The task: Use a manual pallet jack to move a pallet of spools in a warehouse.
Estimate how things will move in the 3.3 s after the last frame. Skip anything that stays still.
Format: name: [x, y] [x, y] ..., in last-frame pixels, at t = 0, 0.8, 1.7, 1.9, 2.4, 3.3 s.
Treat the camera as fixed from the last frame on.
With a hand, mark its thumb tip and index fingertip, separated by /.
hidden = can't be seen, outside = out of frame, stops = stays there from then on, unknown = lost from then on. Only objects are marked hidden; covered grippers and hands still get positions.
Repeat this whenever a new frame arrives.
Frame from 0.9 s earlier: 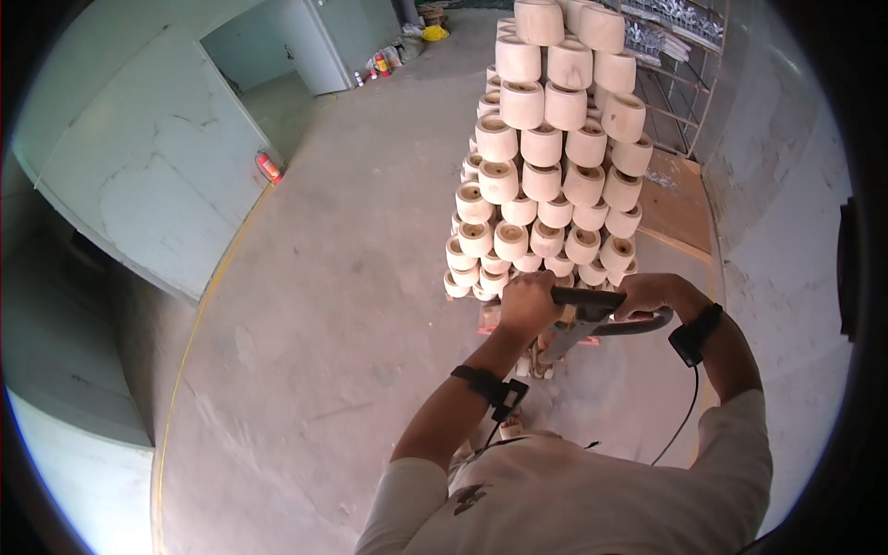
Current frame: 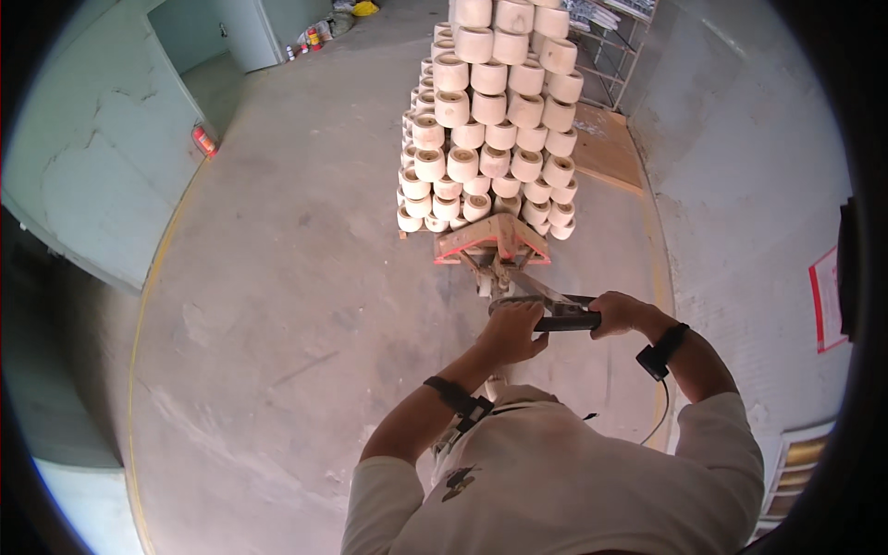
red manual pallet jack: [493, 250] [543, 267] [540, 270] [536, 276] [520, 369] [449, 552]
left hand: [544, 333]/[537, 318] [503, 387]/[488, 370] [498, 392]/[487, 383] [496, 402]/[486, 394] [494, 506]/[477, 491] outside
right hand: [594, 336]/[597, 321] [555, 381]/[556, 373] [553, 394]/[555, 386] [552, 403]/[554, 394] [535, 503]/[546, 489] outside

